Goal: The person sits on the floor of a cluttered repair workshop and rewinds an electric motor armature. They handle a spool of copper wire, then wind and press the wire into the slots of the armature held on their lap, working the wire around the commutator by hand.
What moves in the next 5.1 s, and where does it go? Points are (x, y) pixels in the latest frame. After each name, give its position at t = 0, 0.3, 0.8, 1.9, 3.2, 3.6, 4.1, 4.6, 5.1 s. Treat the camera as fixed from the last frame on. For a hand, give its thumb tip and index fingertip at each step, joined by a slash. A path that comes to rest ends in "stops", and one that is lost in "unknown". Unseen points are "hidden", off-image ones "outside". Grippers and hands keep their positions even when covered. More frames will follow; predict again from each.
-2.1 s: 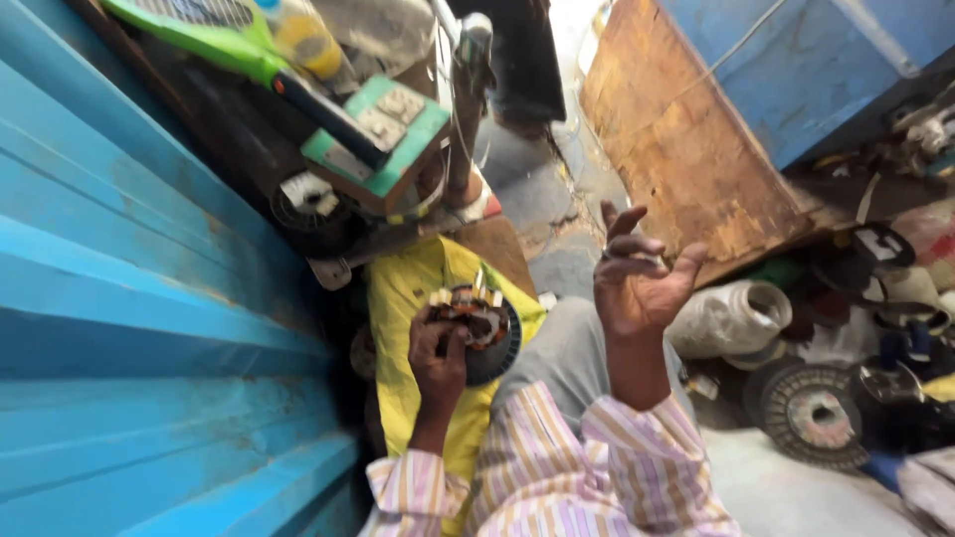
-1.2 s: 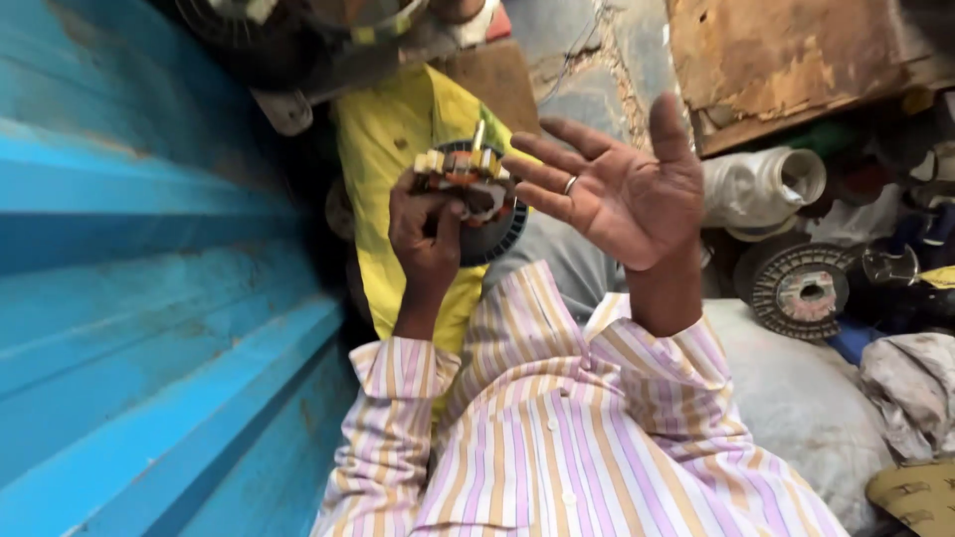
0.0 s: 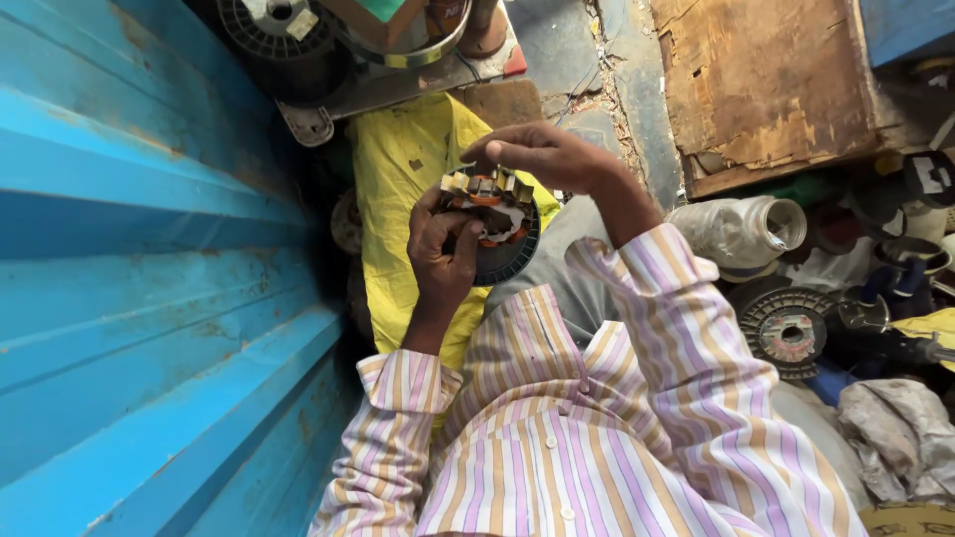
left hand: (481, 222)/(473, 217) (482, 223)/(477, 216) (483, 225)/(476, 217) (504, 231)/(501, 219) (500, 233)/(496, 223) (497, 229)/(492, 218) (490, 235)/(480, 229) (494, 244)/(490, 232) (493, 243)/(493, 228)
right hand: (490, 149)/(469, 154) (491, 177)/(463, 171) (502, 157)/(504, 157) (508, 182)/(522, 180) (504, 206)/(511, 202) (505, 249)/(510, 239) (512, 258)/(509, 245) (511, 263)/(502, 250) (512, 266)/(509, 254)

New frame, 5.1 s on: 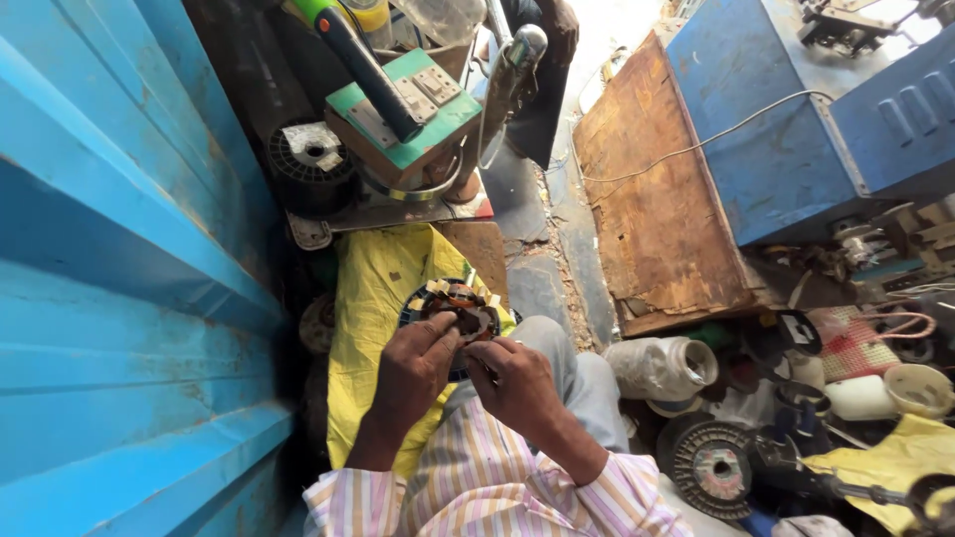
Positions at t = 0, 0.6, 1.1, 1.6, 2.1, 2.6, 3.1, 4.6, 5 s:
motor armature with copper windings: (457, 310) (457, 314) (445, 314) (447, 319) (439, 311) (434, 309) (449, 312) stops
right hand: (470, 365)/(468, 353) (467, 359)/(466, 351) (472, 348)/(474, 346) (469, 374)/(463, 363) (460, 332)/(462, 326) (452, 318)/(452, 315) (506, 287)/(510, 286) (464, 278)/(476, 278) (475, 278)/(487, 277)

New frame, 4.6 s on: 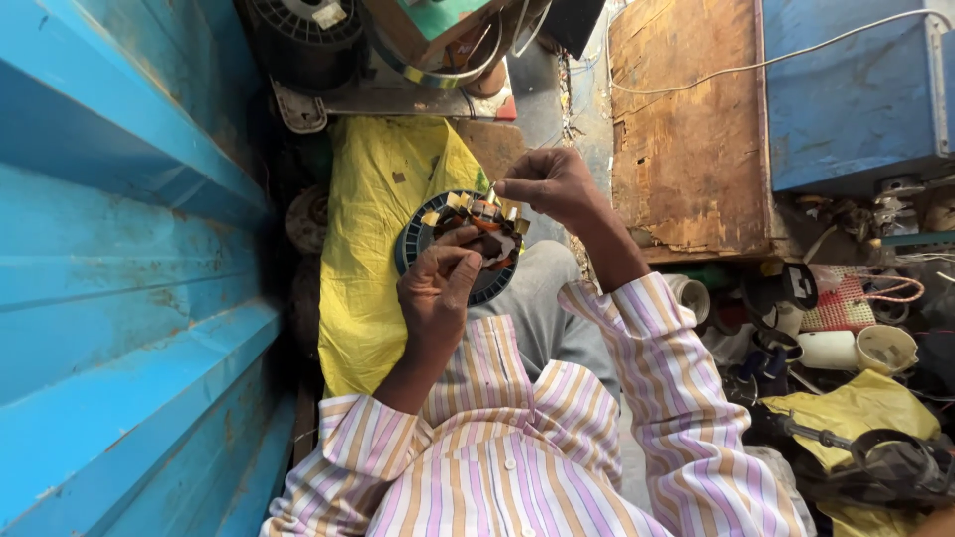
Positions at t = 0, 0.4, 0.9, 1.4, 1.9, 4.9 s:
motor armature with copper windings: (477, 230) (478, 228) (484, 231) (471, 222) (474, 230) (474, 208)
left hand: (477, 260)/(473, 254) (472, 258)/(469, 256) (466, 250)/(465, 248) (447, 242)/(443, 236) (450, 245)/(452, 241) (400, 274)/(382, 245)
right hand: (498, 187)/(510, 189) (509, 188)/(522, 188) (525, 197)/(532, 202) (531, 201)/(538, 185) (496, 198)/(480, 192) unknown

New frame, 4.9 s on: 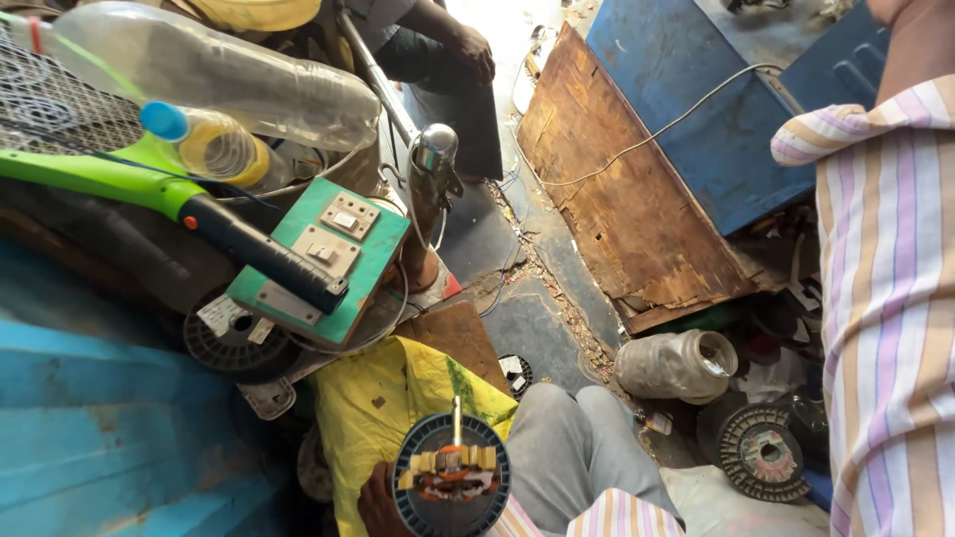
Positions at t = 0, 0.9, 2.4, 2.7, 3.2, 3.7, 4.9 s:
left hand: (417, 513)/(388, 492) (415, 493)/(388, 468) (420, 491)/(388, 468) (412, 491)/(384, 467) (412, 484)/(387, 461) (412, 485)/(387, 463) (399, 433)/(401, 427)

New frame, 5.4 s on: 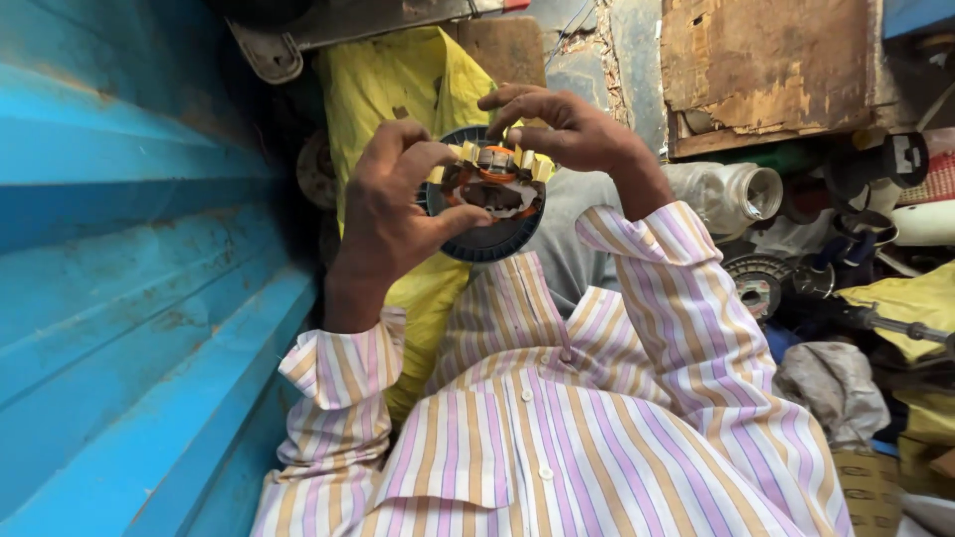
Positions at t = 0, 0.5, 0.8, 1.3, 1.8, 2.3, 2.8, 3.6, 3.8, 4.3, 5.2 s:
motor armature with copper windings: (491, 179) (489, 179) (489, 176) (486, 172) (504, 181) (504, 186) (498, 188) (496, 189) (496, 192) (498, 201) (487, 189)
left hand: (490, 216)/(449, 157) (484, 198)/(468, 190) (469, 201)/(460, 186) (465, 199)/(458, 194) (484, 201)/(473, 204) (479, 208)/(475, 205) (478, 209)/(479, 199) (475, 218)/(473, 209) (474, 218)/(468, 207) (512, 240)/(512, 235) (476, 198)/(466, 199)
right hand: (512, 144)/(493, 134) (501, 139)/(490, 140) (503, 130)/(496, 130) (571, 74)/(574, 74) (580, 61)/(584, 67) (536, 175)/(544, 175) (524, 211)/(529, 204) (533, 266)/(532, 243) (522, 268)/(515, 252) (534, 265)/(530, 252) (477, 114)/(490, 104)

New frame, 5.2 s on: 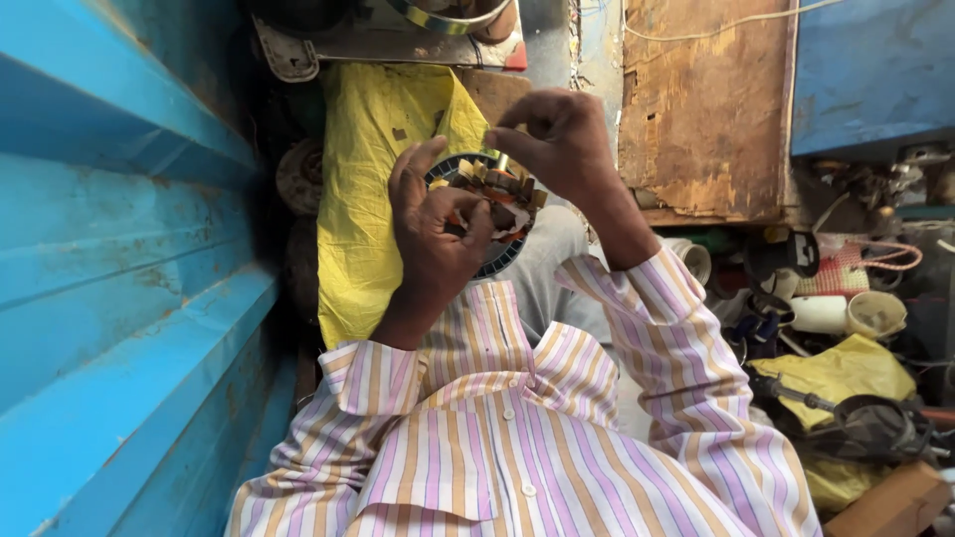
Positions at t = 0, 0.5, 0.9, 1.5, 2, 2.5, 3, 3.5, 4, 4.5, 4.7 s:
left hand: (481, 206)/(472, 205) (479, 206)/(470, 207) (486, 193)/(484, 183) (498, 203)/(495, 199) (491, 203)/(501, 182) (497, 211)/(526, 181) (473, 143)/(472, 106) (498, 172)/(496, 163) (514, 174)/(523, 163) (495, 142)/(504, 132) (514, 239)/(528, 228)
right hand: (492, 134)/(505, 128) (511, 140)/(522, 140) (499, 170)/(504, 170) (495, 169)/(503, 173) (477, 165)/(489, 165) (477, 166)/(484, 167) (486, 155)/(492, 155) (525, 200)/(535, 203) (526, 230)/(531, 225) (495, 298)/(491, 283) (516, 276)/(511, 268)

